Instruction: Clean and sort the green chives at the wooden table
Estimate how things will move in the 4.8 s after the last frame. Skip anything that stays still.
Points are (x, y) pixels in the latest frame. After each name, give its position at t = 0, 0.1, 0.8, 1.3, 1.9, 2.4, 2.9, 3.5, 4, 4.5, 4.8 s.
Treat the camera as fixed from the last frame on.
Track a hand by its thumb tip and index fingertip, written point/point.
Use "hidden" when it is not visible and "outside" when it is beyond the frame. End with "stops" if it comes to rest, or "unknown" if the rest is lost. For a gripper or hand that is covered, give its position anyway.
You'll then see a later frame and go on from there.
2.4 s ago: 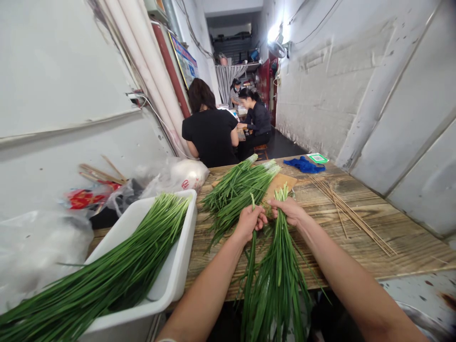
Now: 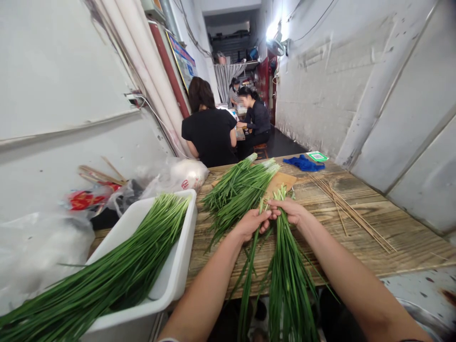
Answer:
loose bunch of green chives: (287, 261) (287, 261) (287, 254) (291, 254) (298, 252) (288, 256) (287, 256) (286, 255) (280, 255) (271, 253) (279, 255)
left hand: (273, 211)/(275, 218) (269, 207)/(269, 215) (266, 203)/(266, 213) (267, 205)/(266, 212) (264, 203)/(264, 211) (266, 205)/(265, 212) (269, 207)/(266, 213) (267, 205)/(267, 212) stops
right hand: (264, 202)/(274, 207) (264, 201)/(274, 205) (264, 204)/(272, 208) (266, 204)/(275, 208) (280, 190)/(288, 193) (267, 202)/(273, 204) unknown

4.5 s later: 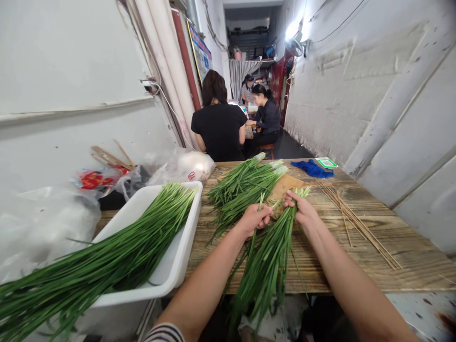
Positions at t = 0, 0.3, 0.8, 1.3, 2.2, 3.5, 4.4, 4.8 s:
loose bunch of green chives: (272, 255) (279, 258) stops
right hand: (282, 190)/(290, 197) (276, 194)/(281, 201) (273, 198)/(279, 204) (272, 200)/(280, 204) (273, 200)/(274, 200) (271, 200)/(280, 206) (274, 196)/(277, 202) (271, 199)/(280, 206)

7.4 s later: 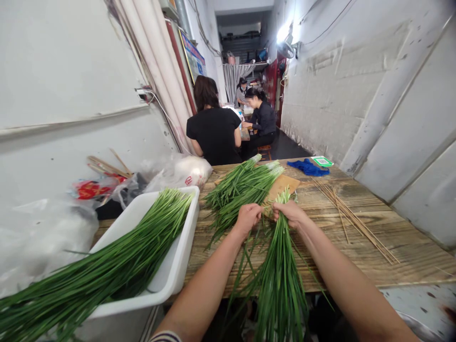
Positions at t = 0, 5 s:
thick bundle of green chives: (232, 179) (236, 160)
left hand: (262, 207)/(259, 217) (239, 152)/(234, 154)
right hand: (270, 208)/(277, 208) (273, 196)/(277, 203)

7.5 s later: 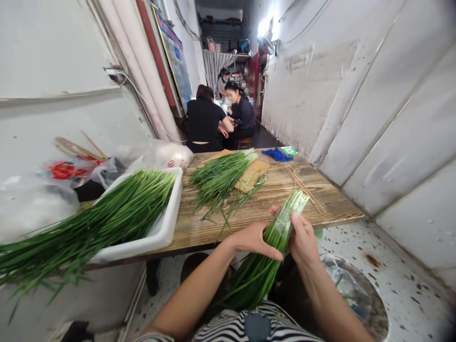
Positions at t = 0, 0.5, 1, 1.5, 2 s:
clear plastic wrap band: (286, 219) (287, 217) (279, 212) stops
left hand: (282, 258)/(284, 237) (292, 257)/(294, 250) (292, 248)/(290, 232) (287, 240)/(282, 227) (287, 240)/(281, 227)
right hand: (291, 213)/(279, 210) (298, 211)/(278, 210) (291, 224)/(286, 215) (290, 228)/(287, 226) (299, 227)/(295, 228)

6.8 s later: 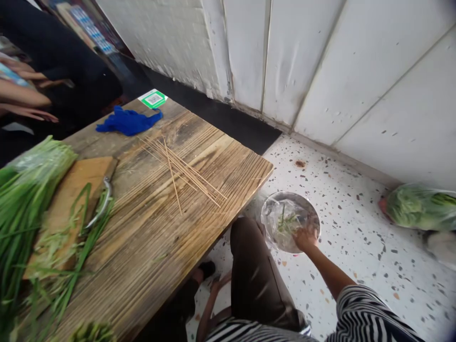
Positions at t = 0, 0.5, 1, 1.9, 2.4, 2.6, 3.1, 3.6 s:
thick bundle of green chives: hidden hidden hidden (42, 268) (35, 276) (55, 276) (51, 285) (52, 286)

